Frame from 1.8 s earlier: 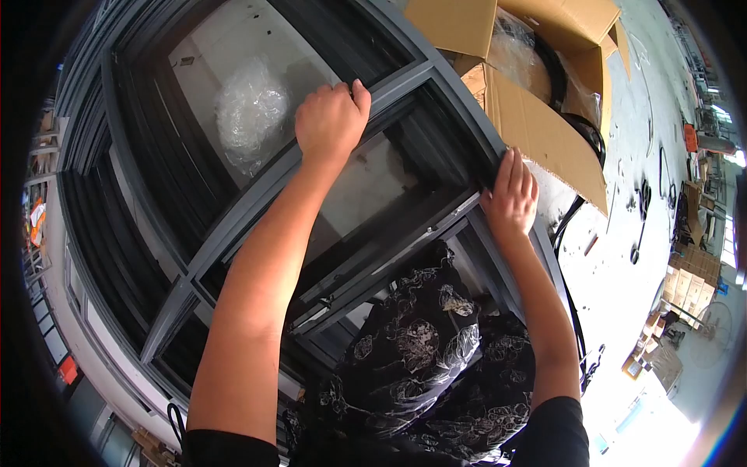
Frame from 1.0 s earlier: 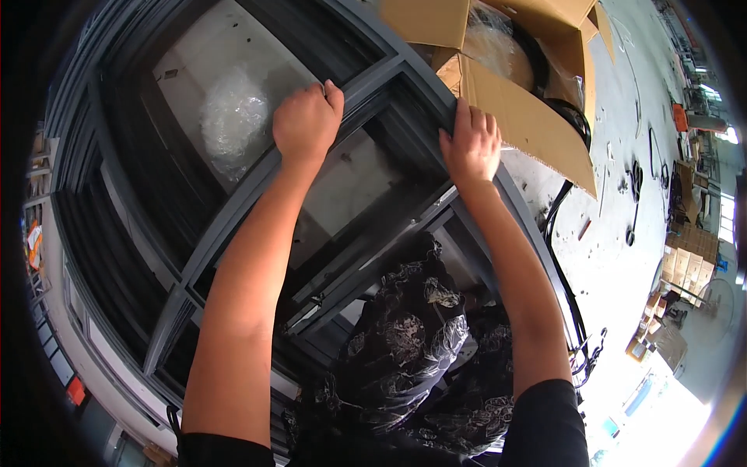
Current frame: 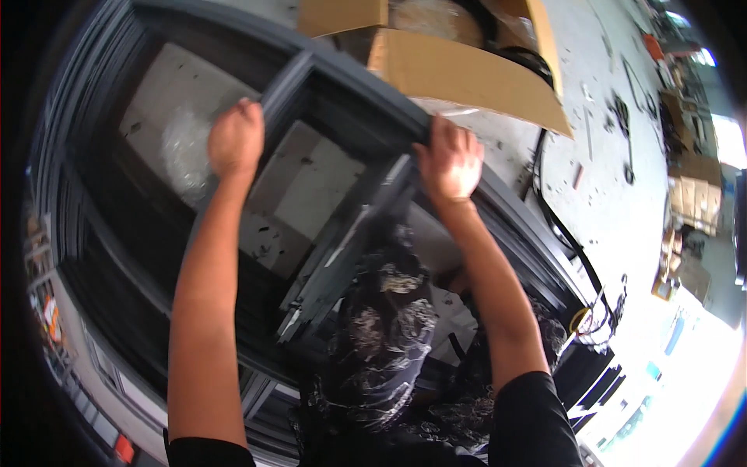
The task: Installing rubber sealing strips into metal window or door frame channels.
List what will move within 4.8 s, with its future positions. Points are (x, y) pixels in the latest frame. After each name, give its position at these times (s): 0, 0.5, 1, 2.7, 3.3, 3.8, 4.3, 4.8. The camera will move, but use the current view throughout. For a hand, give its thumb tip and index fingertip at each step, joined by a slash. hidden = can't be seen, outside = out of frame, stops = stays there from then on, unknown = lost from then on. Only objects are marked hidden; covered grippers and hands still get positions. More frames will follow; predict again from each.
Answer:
yellow and red handled scissors: (584, 319) (584, 319) (584, 319) (592, 322) (561, 349) stops
left hand: (244, 100)/(244, 120) (226, 99)/(221, 110) (213, 100)/(209, 110) (550, 282)/(568, 272) (545, 266)/(578, 267) (545, 263)/(576, 261) (549, 265)/(572, 259) (485, 207)/(502, 181)
right hand: (422, 151)/(439, 114) (495, 208)/(503, 181) (548, 277)/(561, 266) (563, 329)/(576, 322) (541, 346)/(553, 349) (534, 348)/(548, 350) (534, 349)/(549, 350) (538, 343)/(554, 343)

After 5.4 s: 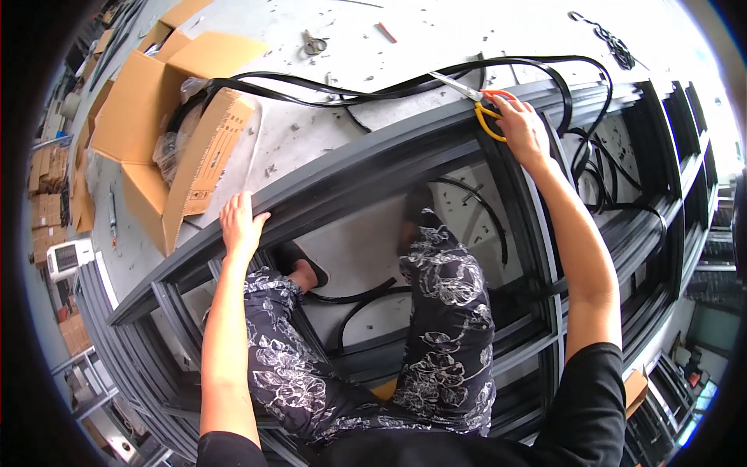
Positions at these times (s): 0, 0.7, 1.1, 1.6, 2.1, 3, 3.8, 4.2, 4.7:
yellow and red handled scissors: (481, 99) (498, 121) stops
black rubber sealing strip: (556, 287) (575, 268) (648, 276) (218, 302) (187, 282) (200, 431) (139, 398) (250, 405) (311, 432)
left hand: (263, 215)/(246, 194) (264, 209)/(247, 187) (363, 256)/(356, 212) (104, 273)/(105, 249) (130, 328)/(130, 316) (237, 421)/(201, 395) (241, 413)/(221, 387) (229, 431)/(231, 424) (245, 428)/(246, 419)
right hand: (499, 121)/(494, 96) (579, 242)/(581, 247) (611, 268)/(634, 258) (425, 282)/(375, 243) (305, 267)/(321, 267) (237, 425)/(231, 393) (163, 435)/(169, 426) (280, 400)/(278, 399) (284, 436)/(278, 414)

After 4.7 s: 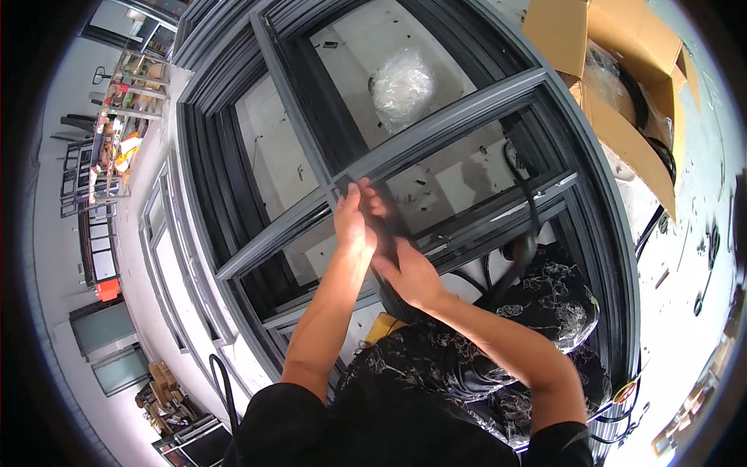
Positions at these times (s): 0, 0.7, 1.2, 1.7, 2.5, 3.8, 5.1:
black rubber sealing strip: (420, 311) (481, 277) (485, 270) (483, 269) (486, 263) (474, 265) (468, 284)
left hand: (349, 180)/(364, 179) (352, 213)/(333, 217) (350, 218)/(329, 219) (350, 214)/(329, 221) (348, 215)/(328, 220) (360, 229)/(328, 224) (357, 214)/(331, 216)
right hand: (381, 262)/(396, 237) (381, 258)/(377, 249) (384, 257)/(375, 253) (381, 258)/(377, 250) (385, 261)/(379, 249) (377, 257)/(371, 247) (420, 304)/(401, 291)

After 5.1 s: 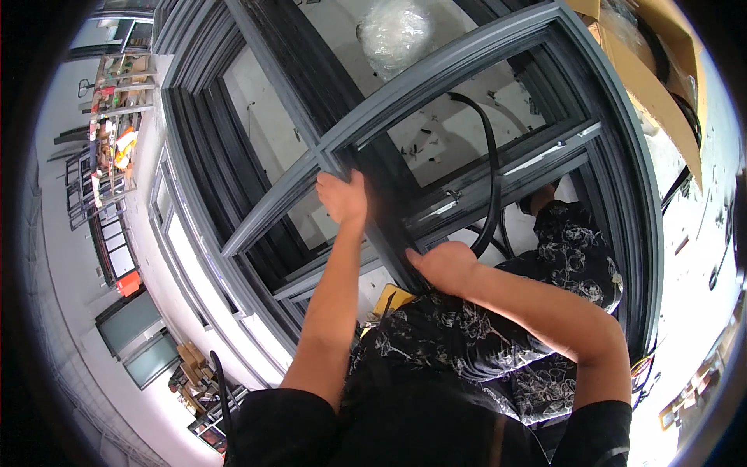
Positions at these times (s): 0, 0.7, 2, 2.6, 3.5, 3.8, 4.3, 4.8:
black rubber sealing strip: (481, 243) (488, 235) (485, 229) (487, 226) (492, 238) (470, 265) (470, 260) (478, 256)
left hand: (356, 172)/(328, 176) (353, 224)/(370, 197) (363, 253)/(384, 231) (363, 256)/(387, 228) (380, 274)/(402, 250) (377, 274)/(401, 249) (380, 278)/(400, 258) (364, 260)/(384, 237)
right hand: (429, 267)/(409, 252) (433, 274)/(409, 257) (419, 260)/(418, 257) (430, 258)/(417, 258) (469, 277)/(467, 273) (475, 255)/(474, 251) (470, 247)/(470, 246) (565, 286)/(574, 269)

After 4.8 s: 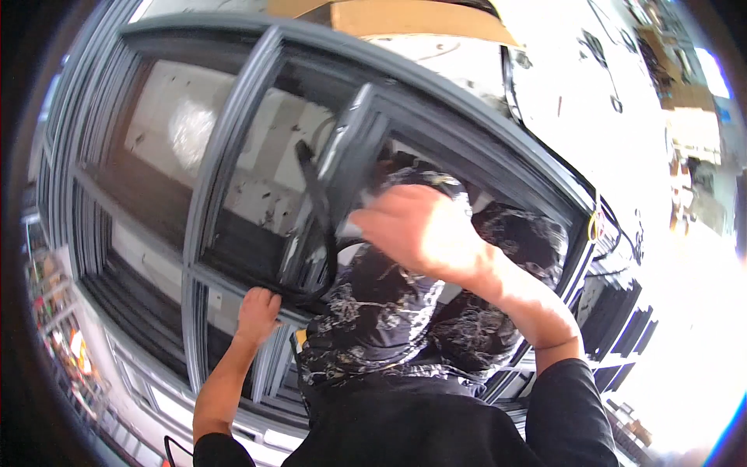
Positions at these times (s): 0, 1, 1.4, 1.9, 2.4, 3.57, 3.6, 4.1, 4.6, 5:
yellow and red handled scissors: (596, 222) (595, 204) (398, 10) (221, 98) (233, 73) (215, 84) (213, 85) (193, 242) (191, 278) (191, 278)
black rubber sealing strip: (329, 263) (339, 278) (339, 278) (339, 278) (339, 278) (339, 278) (339, 278) (346, 256) (365, 293) (352, 313)
left hand: (278, 325)/(277, 298) (292, 346)/(306, 348) (351, 399)/(366, 401) (567, 357)/(577, 352) (595, 204)/(600, 197) (514, 308)/(516, 309) (498, 330)/(499, 331) (337, 236)/(340, 224) (360, 308)/(359, 291) (372, 343)/(354, 309)
right hand: (377, 234)/(364, 216) (588, 207)/(594, 198) (424, 43)/(409, 11) (244, 87)/(225, 77) (247, 66)/(237, 58) (222, 79)/(212, 68) (221, 81)/(211, 70) (193, 222)/(178, 235) (258, 251)/(239, 266) (323, 245)/(308, 240)

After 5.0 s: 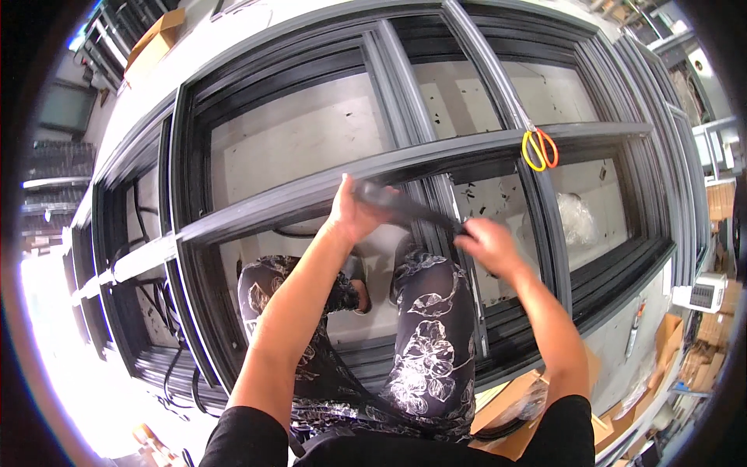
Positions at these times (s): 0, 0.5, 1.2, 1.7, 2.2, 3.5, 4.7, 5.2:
black rubber sealing strip: (403, 207) (314, 296) (396, 249) (390, 246) (367, 233) (325, 200) (348, 199) (352, 196)
left hand: (347, 175)/(380, 191) (318, 181)/(350, 193) (376, 296)/(373, 278) (355, 294)/(352, 276) (341, 278)/(333, 260) (319, 225)/(302, 220) (374, 180)/(355, 160) (376, 182)/(358, 162)
right hand: (457, 240)/(467, 233) (303, 277)/(312, 284) (429, 179)/(430, 183) (434, 182)/(428, 181) (438, 164)/(443, 167) (400, 171)/(402, 174) (396, 181)/(401, 174) (389, 173)/(379, 156)

